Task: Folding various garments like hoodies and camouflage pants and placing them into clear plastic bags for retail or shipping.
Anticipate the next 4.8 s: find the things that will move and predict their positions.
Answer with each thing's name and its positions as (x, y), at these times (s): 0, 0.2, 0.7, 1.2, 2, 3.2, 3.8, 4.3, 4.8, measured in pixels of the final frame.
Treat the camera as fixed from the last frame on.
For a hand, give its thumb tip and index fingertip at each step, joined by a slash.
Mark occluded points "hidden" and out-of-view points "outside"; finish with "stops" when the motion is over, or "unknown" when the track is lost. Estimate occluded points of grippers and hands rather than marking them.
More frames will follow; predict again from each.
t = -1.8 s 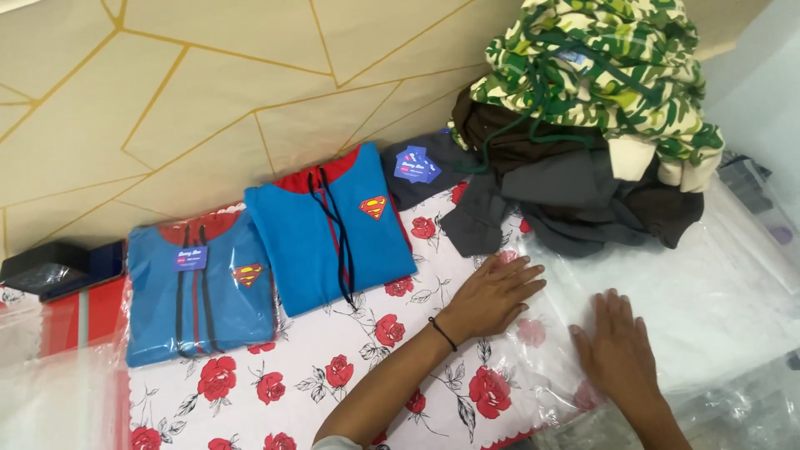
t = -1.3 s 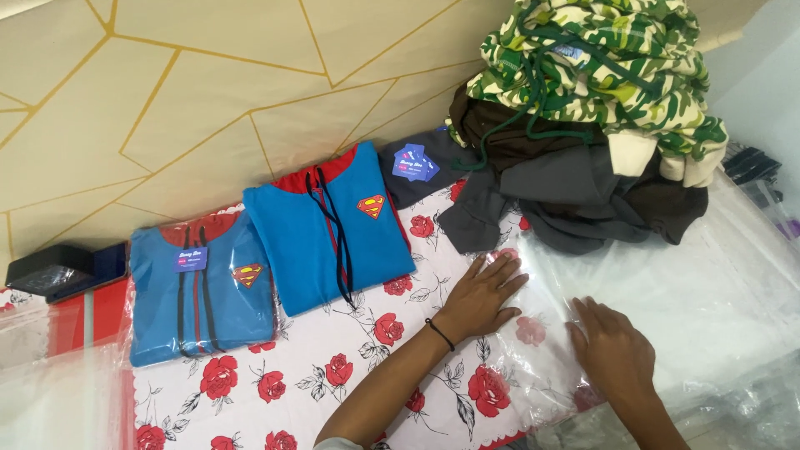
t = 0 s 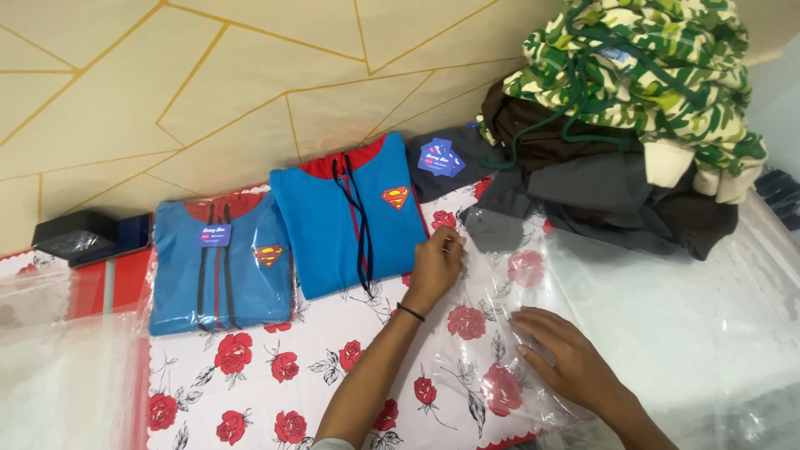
clear plastic bag: (550, 319) (511, 324) (459, 338) (402, 351) (389, 317) (366, 300) (344, 287) (328, 293) (294, 270)
left hand: (461, 239)/(459, 244) (435, 236)/(437, 235) (369, 244)/(372, 243) (328, 256)/(331, 253) (299, 313)/(297, 311) (250, 313)/(256, 306) (216, 328)/(215, 320) (211, 330)/(208, 325) (141, 352)/(138, 352)
right hand: (519, 352)/(510, 321) (511, 341)/(501, 314) (462, 295)/(449, 280) (351, 244)/(339, 220) (329, 187)/(328, 184) (344, 171)/(346, 165) (373, 274)/(364, 243) (394, 354)/(367, 313) (422, 258)/(425, 226)

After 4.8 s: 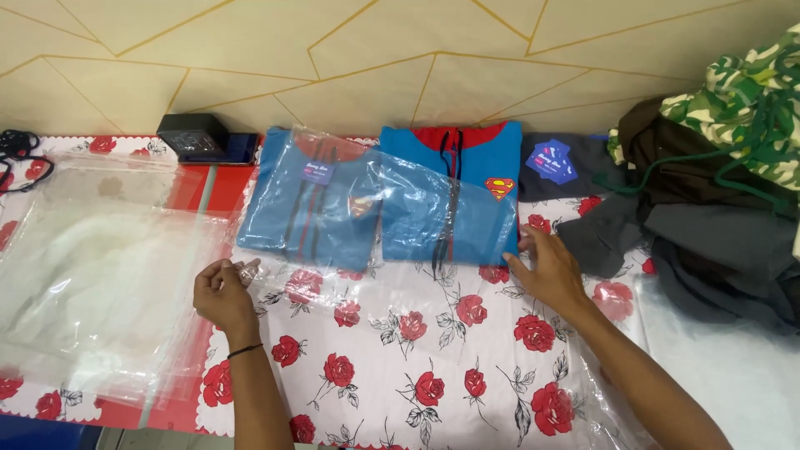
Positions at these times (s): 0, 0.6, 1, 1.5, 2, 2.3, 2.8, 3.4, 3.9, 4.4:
blue and red Superman hoodie: (450, 195) (450, 195) (450, 195) (452, 195) (483, 207) stops
clear plastic bag: (379, 231) (375, 234) (357, 246) (337, 275) (314, 279) stops
left hand: (230, 261)/(227, 260) (308, 256)/(289, 232) (312, 276)/(302, 236) (314, 283)/(278, 244) (317, 260)/(307, 236) (460, 274)/(457, 262) (494, 275)/(482, 275) (509, 281)/(496, 294) (495, 298)/(481, 310) (490, 262)/(494, 225)
right hand: (508, 259)/(520, 229) (490, 246)/(489, 240) (506, 231)/(525, 214) (496, 220)/(519, 200) (531, 228)/(547, 198) (526, 226)/(541, 206) (524, 225)/(542, 209) (524, 224)/(541, 209) (525, 227)/(540, 210) (545, 210)/(543, 192)

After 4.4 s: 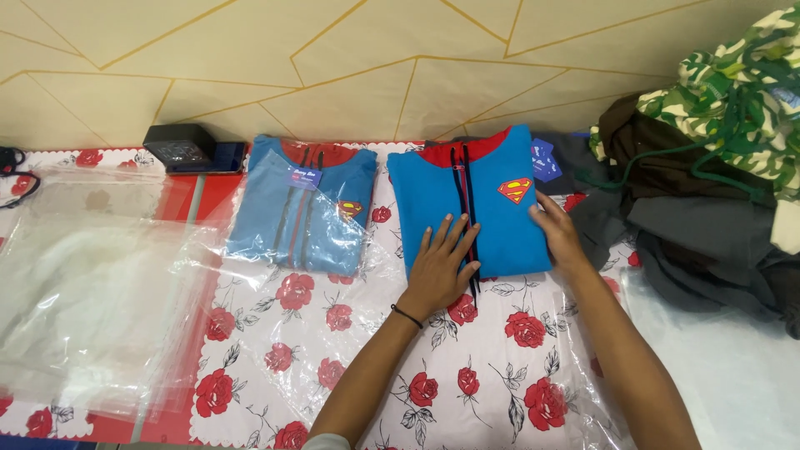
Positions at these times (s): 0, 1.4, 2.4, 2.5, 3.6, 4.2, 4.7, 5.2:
blue and red Superman hoodie: (469, 205) (434, 208) (458, 195) (459, 195) (461, 208) (428, 239) (450, 238) (496, 237)
clear plastic bag: (300, 285) (300, 285) (300, 285) (300, 285) (300, 285) (300, 285) (300, 285) (313, 275)
left hand: (477, 260)/(480, 224) (380, 217)/(384, 208) (433, 225)/(432, 188) (434, 223)/(424, 186) (457, 256)/(405, 188) (418, 218)/(378, 193) (399, 225)/(374, 187) (362, 274)/(335, 232)
right hand: (528, 207)/(527, 190) (443, 210)/(447, 181) (447, 230)/(483, 178) (454, 221)/(486, 178) (457, 236)/(461, 195) (434, 298)/(432, 233) (457, 275)/(455, 238) (499, 269)/(512, 233)

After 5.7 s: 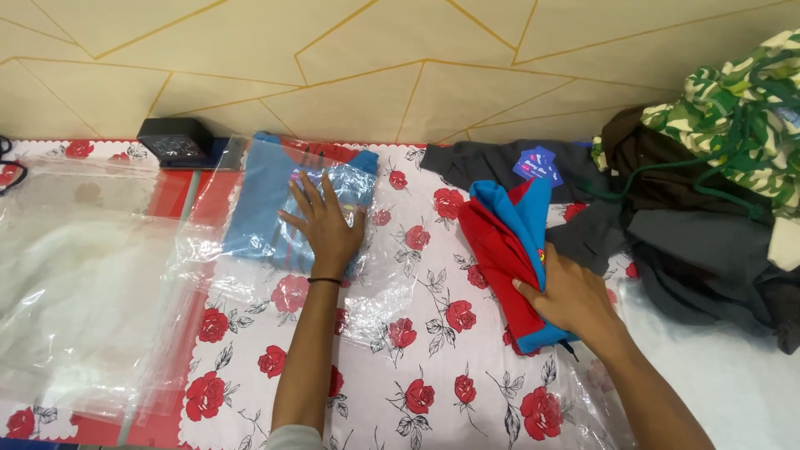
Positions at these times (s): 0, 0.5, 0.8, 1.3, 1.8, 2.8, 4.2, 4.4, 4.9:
blue and red Superman hoodie: (514, 260) (514, 262) (514, 262) (509, 263) (470, 285) (472, 295) (462, 282) (456, 283) (456, 290)
clear plastic bag: (304, 238) (298, 237) (298, 237) (307, 238) (322, 245) (346, 213) (385, 234) (383, 237) (398, 241)
left hand: (362, 212)/(323, 176) (422, 304)/(397, 280) (404, 290)/(399, 286) (389, 268)/(389, 267) (383, 262)/(386, 262) (419, 289)/(416, 294) (383, 293)/(369, 269) (401, 289)/(390, 253) (414, 286)/(413, 261)
right hand: (515, 283)/(539, 255) (517, 282)/(542, 257) (516, 282)/(543, 256) (516, 284)/(537, 257) (478, 306)/(468, 277) (483, 324)/(472, 280) (471, 307)/(471, 263) (469, 312)/(469, 267) (470, 320)/(476, 287)

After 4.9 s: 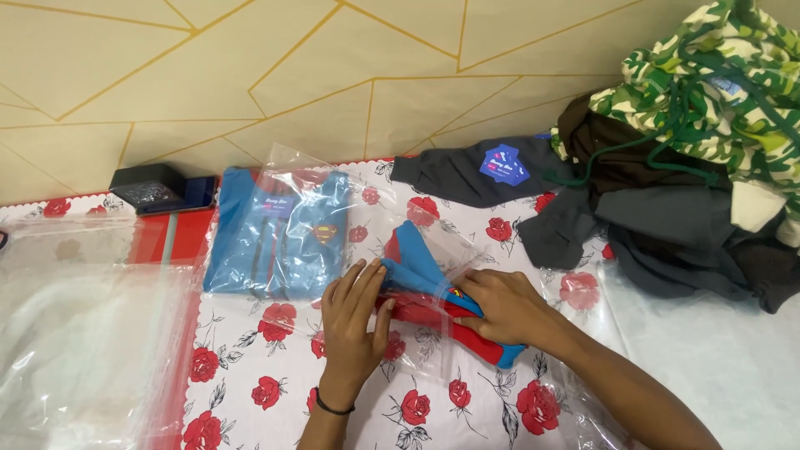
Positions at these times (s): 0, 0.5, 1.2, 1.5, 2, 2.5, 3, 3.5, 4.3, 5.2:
blue and red Superman hoodie: (438, 295) (432, 279) (433, 289) (423, 303) (415, 303) (416, 291) (416, 267) (410, 282) (419, 270) (417, 262)
clear plastic bag: (362, 256) (361, 236) (380, 245) (355, 239) (361, 240) (366, 235) (397, 233) (404, 242) (438, 276) (455, 290)
left hand: (389, 298)/(384, 273) (385, 307)/(376, 286) (354, 305)/(342, 261) (368, 277)/(322, 231) (380, 279)/(334, 232) (379, 287)/(333, 241) (407, 295)/(356, 248) (404, 306)/(338, 244) (393, 311)/(339, 239) (433, 315)/(359, 254)
right hand: (454, 322)/(457, 289) (450, 308)/(444, 263) (444, 301)/(449, 283) (429, 315)/(438, 303) (418, 310)/(416, 310) (433, 301)/(435, 303) (451, 302)/(438, 285) (438, 288)/(418, 276) (421, 281)/(441, 284) (429, 270)/(444, 279)

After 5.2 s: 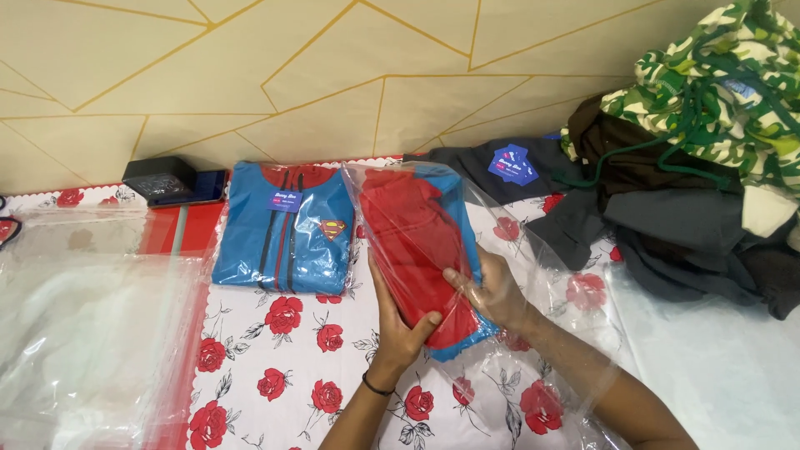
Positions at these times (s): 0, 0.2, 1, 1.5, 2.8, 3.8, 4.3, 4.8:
blue and red Superman hoodie: (425, 259) (425, 251) (419, 266) (415, 269) (411, 273) (417, 267) (412, 258) (413, 260)
clear plastic bag: (462, 288) (460, 286) (462, 305) (452, 306) (444, 308) (447, 305) stops
left hand: (440, 311)/(367, 250) (431, 290)/(373, 242) (418, 274)/(354, 243) (394, 267)/(348, 246) (399, 294)/(339, 253) (426, 367)/(352, 304) (427, 369)/(358, 302) (430, 370)/(363, 300)
right hand: (437, 266)/(452, 276) (447, 265)/(461, 245) (450, 270)/(438, 234) (424, 272)/(431, 234) (403, 260)/(408, 214) (431, 280)/(437, 243) (431, 263)/(431, 230) (408, 222)/(425, 187)

